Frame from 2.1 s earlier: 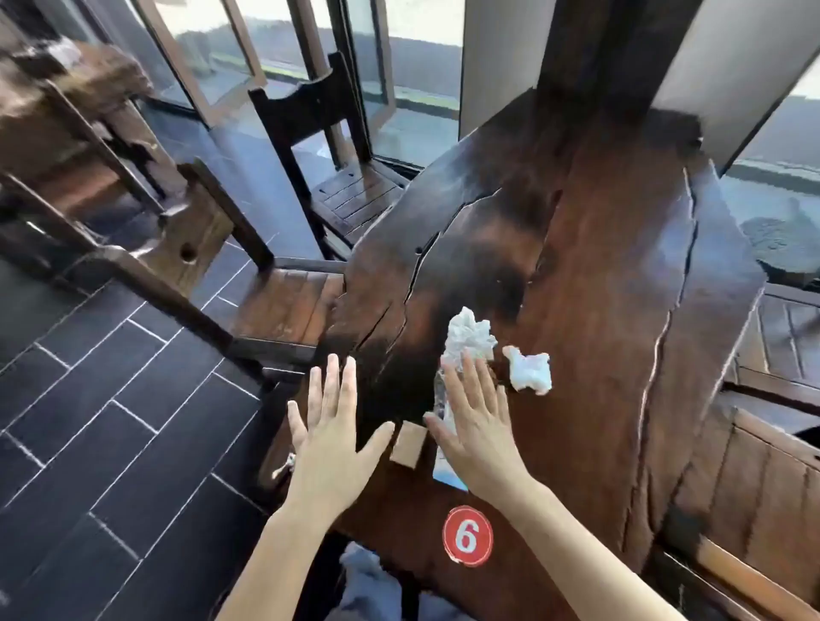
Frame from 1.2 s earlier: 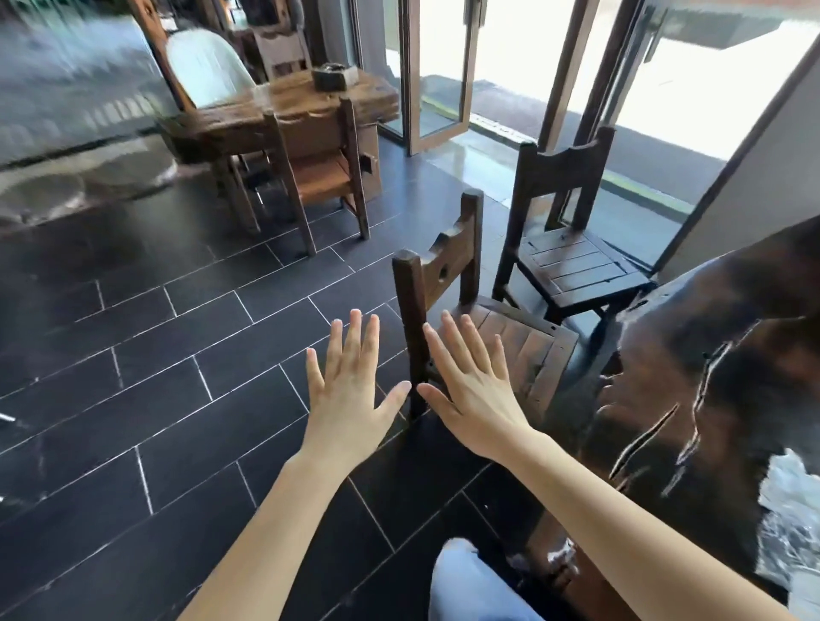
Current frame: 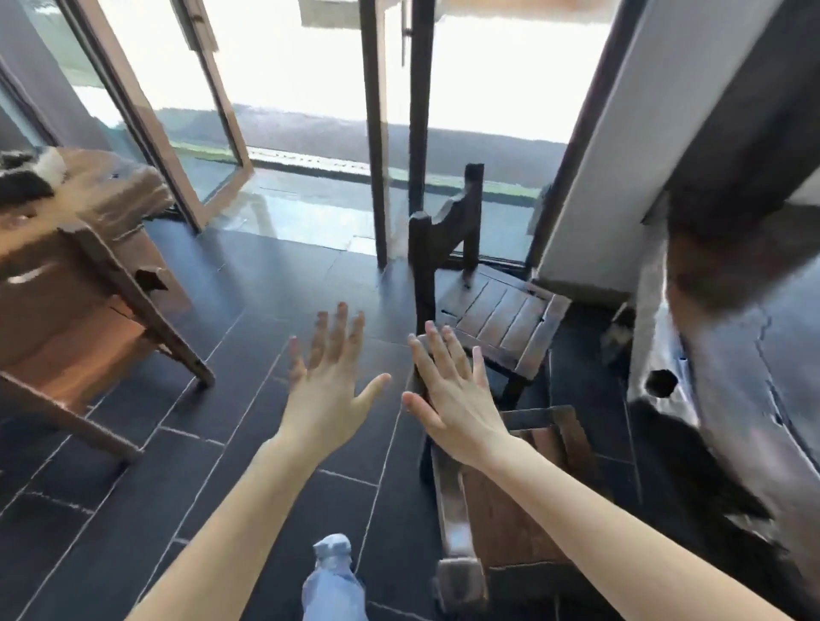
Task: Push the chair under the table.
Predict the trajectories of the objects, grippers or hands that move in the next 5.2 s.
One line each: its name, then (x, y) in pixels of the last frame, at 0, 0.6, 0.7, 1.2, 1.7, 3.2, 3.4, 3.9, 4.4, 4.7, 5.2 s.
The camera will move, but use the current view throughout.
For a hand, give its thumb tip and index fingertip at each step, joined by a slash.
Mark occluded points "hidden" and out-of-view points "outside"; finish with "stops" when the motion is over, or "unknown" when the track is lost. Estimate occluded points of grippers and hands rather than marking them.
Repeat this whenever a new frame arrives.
wooden chair with dark seat rails: (493, 502) (493, 502) (493, 502) (493, 502) (490, 472) (564, 454) (566, 452) (558, 441) (545, 429) (547, 424) (578, 412)
left hand: (385, 370)/(354, 305) (434, 361)/(447, 304) (441, 393)/(460, 335) (371, 417)/(394, 364) (421, 361)/(438, 332) (526, 348)/(525, 322) (528, 349)/(527, 320) (519, 341)/(523, 316) (481, 324)/(523, 329) (479, 310)/(522, 323) (547, 311)/(583, 318)
right hand: (408, 390)/(415, 333) (427, 385)/(465, 358) (439, 412)/(487, 394) (431, 547)/(485, 553) (454, 541)/(493, 574) (568, 515)/(603, 532) (553, 522)/(606, 538) (536, 503)/(580, 517) (514, 505)/(569, 514) (520, 498)/(560, 510) (551, 470)/(588, 479)

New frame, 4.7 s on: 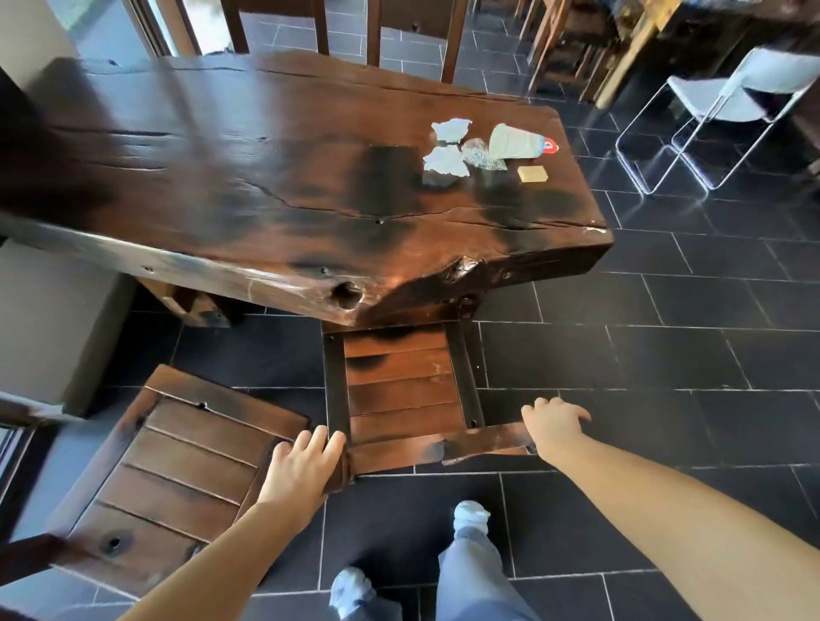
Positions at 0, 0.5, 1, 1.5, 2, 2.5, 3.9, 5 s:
wooden chair with dark seat rails: (406, 410) (391, 381) (389, 383) (393, 381) (394, 388) (392, 381) (408, 382) (408, 382)
left hand: (304, 537)/(324, 459) (293, 422)/(309, 373) (286, 431)/(300, 382) (294, 422)/(301, 380) (299, 422)/(308, 382) (312, 424)/(302, 379) (157, 615)/(133, 538) outside
right hand: (553, 448)/(539, 408) (514, 417)/(500, 381) (508, 418)/(493, 379) (483, 404)/(483, 392) (499, 408)/(490, 395) (478, 376)/(480, 378) (223, 602)/(246, 522) outside

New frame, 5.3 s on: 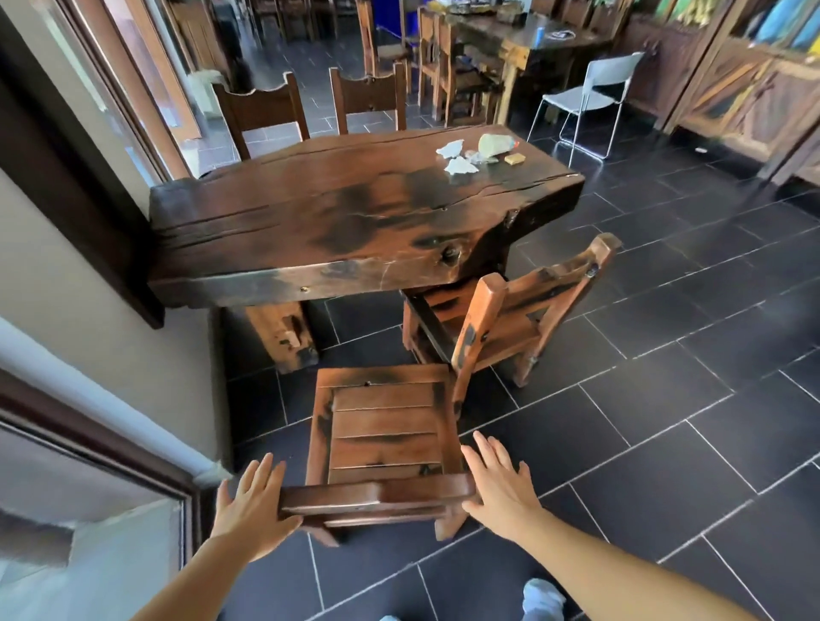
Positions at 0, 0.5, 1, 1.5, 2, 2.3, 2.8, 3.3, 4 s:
wooden chair with slatted seat: (384, 455) (381, 456) (382, 424) (376, 395) (371, 373) (372, 372) (371, 362) stops
left hand: (303, 507)/(282, 452) (266, 547)/(287, 494) (308, 464)/(313, 431) (306, 417)/(310, 388) (303, 395)/(309, 365) (308, 378)/(312, 353) (310, 360)/(316, 338) (313, 362)/(315, 339) (332, 355)/(315, 343)
right hand: (463, 495)/(464, 440) (481, 523)/(471, 476) (471, 418)/(462, 385) (453, 366)/(443, 346) (445, 331)/(437, 317) (445, 330)/(437, 317) (454, 334)/(443, 318) (439, 317)/(433, 302) (436, 316)/(434, 302)

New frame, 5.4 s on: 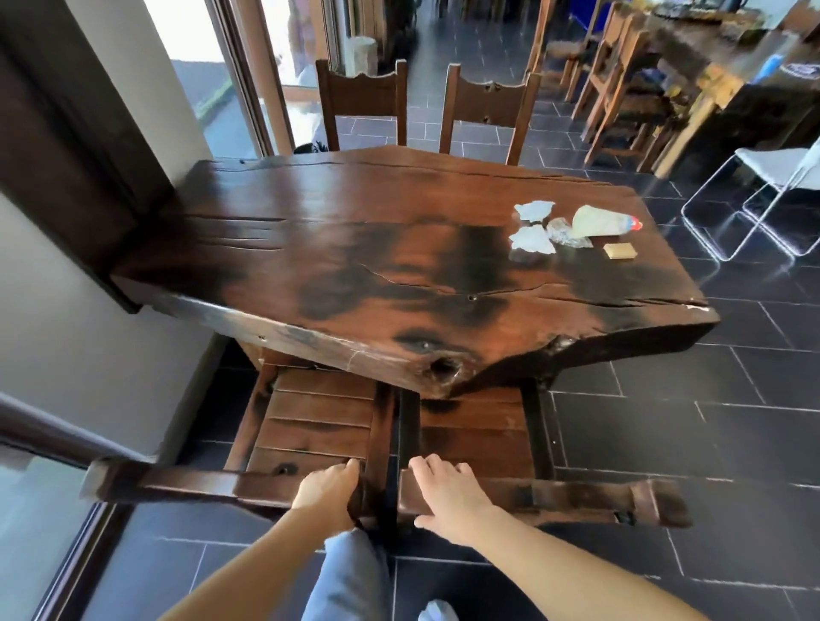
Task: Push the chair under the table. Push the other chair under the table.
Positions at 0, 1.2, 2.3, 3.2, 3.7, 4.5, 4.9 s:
wooden chair with dark seat rails: (493, 461) (480, 463) (474, 460) (475, 466) (479, 466) (477, 458) (484, 479)
wooden chair with slatted seat: (295, 448) (306, 447) (309, 452) (299, 455) (290, 462) (290, 467) (290, 454)
left hand: (348, 512)/(350, 476) (352, 514)/(358, 475) (398, 502)/(408, 466) (392, 545)/(418, 475) (359, 516)/(363, 478) (371, 520)/(366, 496) (432, 431)/(433, 383)
right hand: (415, 513)/(412, 456) (402, 500)/(398, 449) (526, 518)/(507, 466) (520, 528)/(510, 498) (392, 533)/(395, 471) (381, 529)/(394, 478) (454, 435)/(466, 402)

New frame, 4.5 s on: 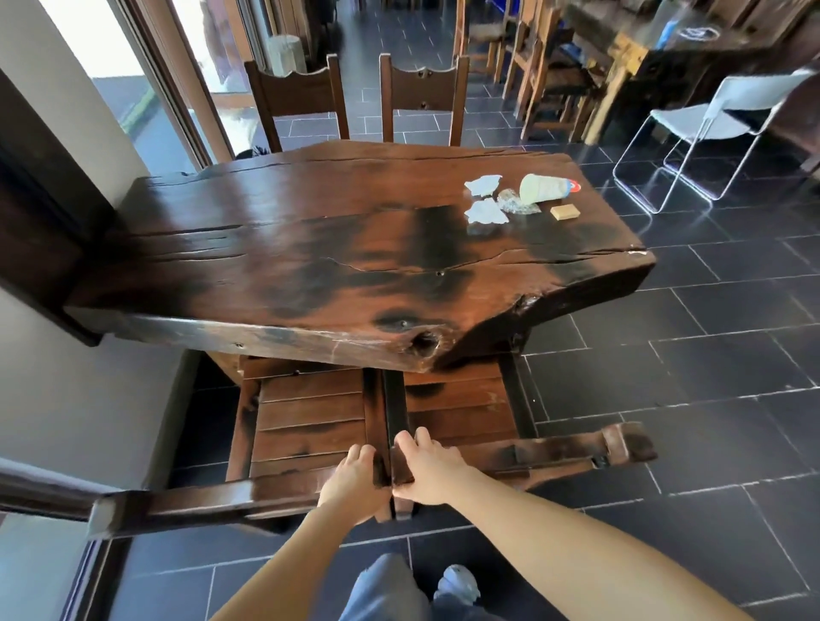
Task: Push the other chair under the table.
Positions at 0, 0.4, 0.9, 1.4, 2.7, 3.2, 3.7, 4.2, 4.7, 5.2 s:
wooden chair with dark seat rails: (468, 425) (462, 129) stops
wooden chair with slatted seat: (301, 446) (288, 431) stops
left hand: (385, 482)/(375, 463) (428, 386)/(422, 345) (779, 379)/(784, 314) outside (799, 83)/(772, 69) (693, 48)/(666, 41) (619, 24)/(600, 16) (547, 1)/outside outside outside
right hand: (395, 488)/(398, 442) (448, 386)/(454, 357) (789, 404)/(810, 364) outside (802, 92)/(794, 75) (690, 58)/(684, 41) (622, 31)/(611, 22) (541, 16)/(532, 3) outside outside

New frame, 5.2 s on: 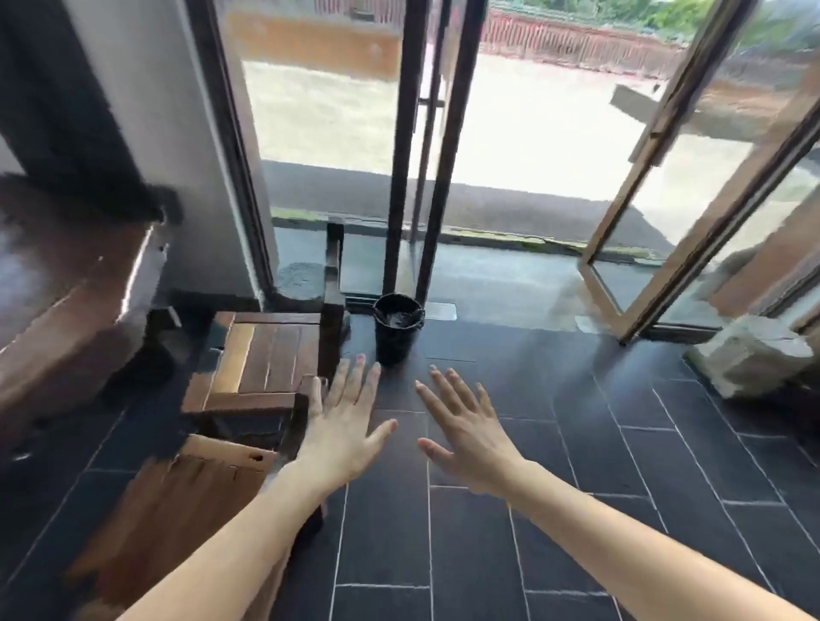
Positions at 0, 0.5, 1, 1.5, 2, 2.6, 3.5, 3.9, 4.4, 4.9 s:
wooden chair with light orange seat rails: (199, 525) (199, 525) (199, 525) (199, 525) (234, 518) (188, 505) (110, 472) (112, 451) (104, 447) (133, 403)
left hand: (394, 419)/(371, 356) (221, 432)/(159, 409) (193, 454)/(129, 450) (223, 565)/(154, 588) (274, 620)/(230, 605) (179, 591)/(144, 586) (78, 556)/(29, 555) (123, 528)/(58, 523) (124, 523)/(58, 528) (178, 410)/(117, 427)
right hand: (421, 441)/(418, 381) (307, 415)/(275, 378) (249, 411)/(206, 383) (302, 412)/(267, 400) (327, 417)/(299, 409) (273, 405)/(253, 400) (183, 385)/(151, 381) (188, 366)/(164, 367) (176, 371)/(156, 361) (199, 348)/(166, 330)

